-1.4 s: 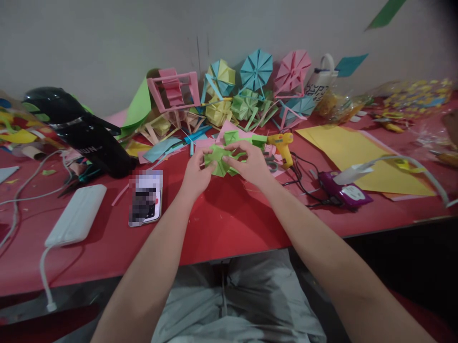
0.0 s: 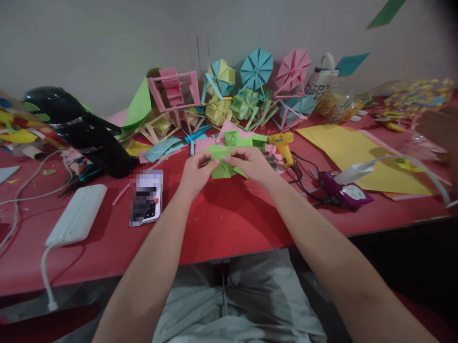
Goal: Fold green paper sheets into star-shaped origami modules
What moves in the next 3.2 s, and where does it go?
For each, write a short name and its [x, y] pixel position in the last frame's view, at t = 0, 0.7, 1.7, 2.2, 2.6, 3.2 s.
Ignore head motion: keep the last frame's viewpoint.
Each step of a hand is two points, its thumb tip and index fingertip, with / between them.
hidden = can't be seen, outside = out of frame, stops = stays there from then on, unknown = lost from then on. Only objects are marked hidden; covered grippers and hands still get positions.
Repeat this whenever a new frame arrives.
left hand: [222, 161]/[213, 163] [223, 162]/[218, 157] [223, 164]/[205, 151] [221, 165]/[216, 155] [219, 167]/[219, 156] [216, 169]/[222, 166]
right hand: [220, 159]/[233, 166] [221, 162]/[221, 157] [218, 163]/[225, 160] [216, 166]/[235, 168] [218, 163]/[236, 169] [224, 166]/[225, 167]

